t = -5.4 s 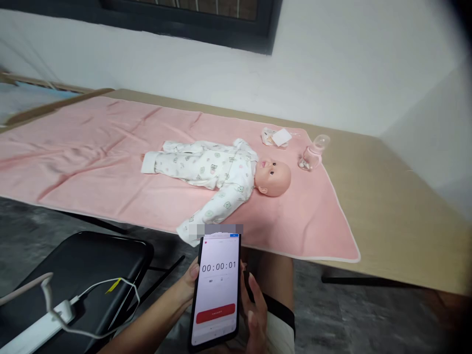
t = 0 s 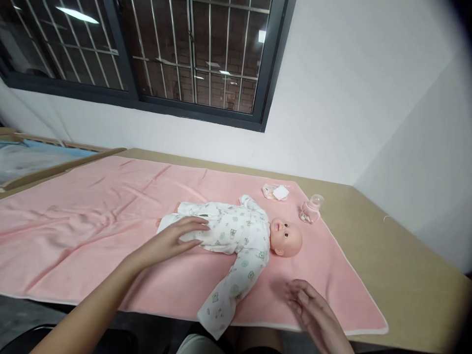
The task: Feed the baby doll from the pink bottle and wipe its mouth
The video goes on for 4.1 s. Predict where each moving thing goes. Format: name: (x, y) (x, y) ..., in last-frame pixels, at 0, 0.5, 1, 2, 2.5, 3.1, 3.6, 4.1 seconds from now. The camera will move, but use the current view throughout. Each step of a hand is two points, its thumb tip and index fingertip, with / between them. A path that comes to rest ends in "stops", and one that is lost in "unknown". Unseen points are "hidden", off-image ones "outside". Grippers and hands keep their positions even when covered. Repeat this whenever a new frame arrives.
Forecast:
baby doll in white printed pajamas: (236, 230) (235, 229) (236, 227) (242, 224) stops
pink baby bottle: (310, 211) (310, 211) (310, 211) (310, 211) (310, 211) (307, 211) (301, 208) (300, 200)
clear bottle cap: (317, 201) (317, 201) (317, 201) (317, 201) (317, 201) (314, 199) (311, 198) (312, 192)
left hand: (201, 239)/(210, 231) (177, 240)/(187, 203) (184, 238)/(200, 201) (197, 228)/(204, 200) (208, 211)/(212, 188) (270, 188)/(275, 182) (259, 190)/(263, 184) (261, 192)/(265, 186)
right hand: (305, 292)/(293, 286) (273, 259)/(273, 252) (267, 252)/(269, 246) (277, 243)/(281, 241) (340, 254)/(346, 244) (308, 199)/(316, 191) (307, 200)/(314, 191) (305, 196)/(316, 185)

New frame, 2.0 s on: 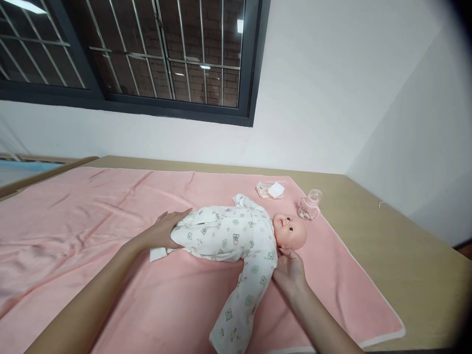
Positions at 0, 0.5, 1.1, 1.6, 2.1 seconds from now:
pink baby bottle: (308, 207) (308, 207) (307, 209) (300, 206) (298, 198)
left hand: (186, 244)/(192, 210) (197, 224)/(199, 196) (266, 191)/(270, 183) (254, 194)/(258, 187) (257, 196)/(260, 188)
right hand: (279, 250)/(283, 247) (350, 256)/(354, 243) (306, 196)/(314, 186) (305, 196)/(311, 186) (302, 193)/(313, 180)

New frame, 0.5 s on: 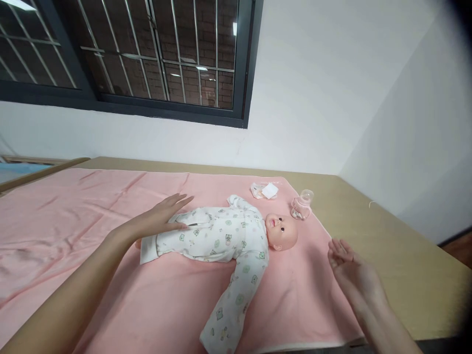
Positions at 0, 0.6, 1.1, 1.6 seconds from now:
pink baby bottle: (299, 208) (299, 209) (292, 206) (290, 199)
left hand: (189, 226)/(192, 197) (257, 192)/(261, 184) (245, 195)/(249, 188) (248, 197)/(252, 189)
right hand: (337, 255)/(342, 242) (298, 196)/(306, 187) (298, 196)/(303, 187) (295, 193)/(305, 181)

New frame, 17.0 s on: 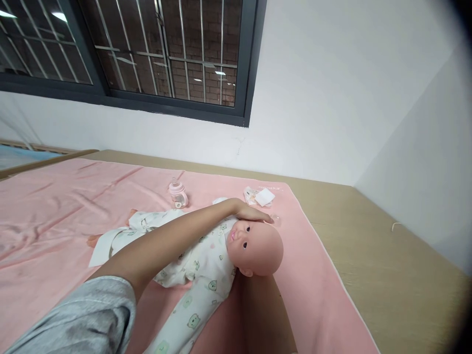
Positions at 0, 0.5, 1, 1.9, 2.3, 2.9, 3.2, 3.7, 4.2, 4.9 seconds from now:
white folded tissue: (264, 197) (264, 197) (264, 197) (264, 197) (263, 197) (263, 201) (251, 204) (230, 215) (228, 212) (227, 224)
left hand: (274, 226)/(267, 242) (271, 223)/(270, 229) (277, 228)/(273, 236) (272, 206)/(268, 216) (259, 197)/(259, 209) (250, 199)/(250, 190) (257, 207)/(250, 181) (235, 213)/(241, 196) (228, 217)/(229, 213) (239, 226)/(238, 222)

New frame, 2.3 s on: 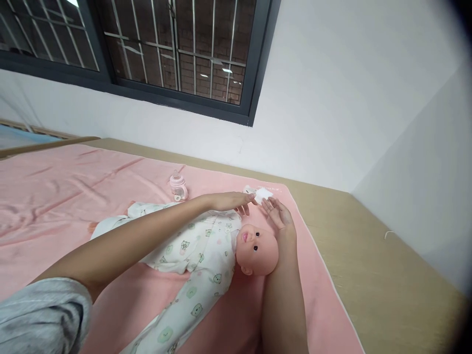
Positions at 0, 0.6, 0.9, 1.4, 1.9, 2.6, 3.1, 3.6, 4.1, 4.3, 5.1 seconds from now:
white folded tissue: (263, 196) (262, 199) (250, 201) (231, 209) (228, 206) (226, 218) (238, 239) (238, 239) (236, 233) (237, 231) (242, 226)
left hand: (259, 195)/(257, 207) (250, 196)/(251, 187) (256, 204)/(251, 179) (235, 208)/(242, 193) (228, 211)/(229, 208) (238, 221)/(237, 217) (239, 239)/(237, 234) (234, 239)/(240, 238) (230, 233)/(234, 234) (231, 230)/(236, 233) (236, 227)/(237, 230)
right hand: (274, 199)/(274, 199) (271, 201)/(271, 196) (258, 203)/(253, 195) (240, 215)/(234, 192) (237, 200)/(240, 186) (283, 186)/(283, 181) (291, 221)/(290, 220) unknown

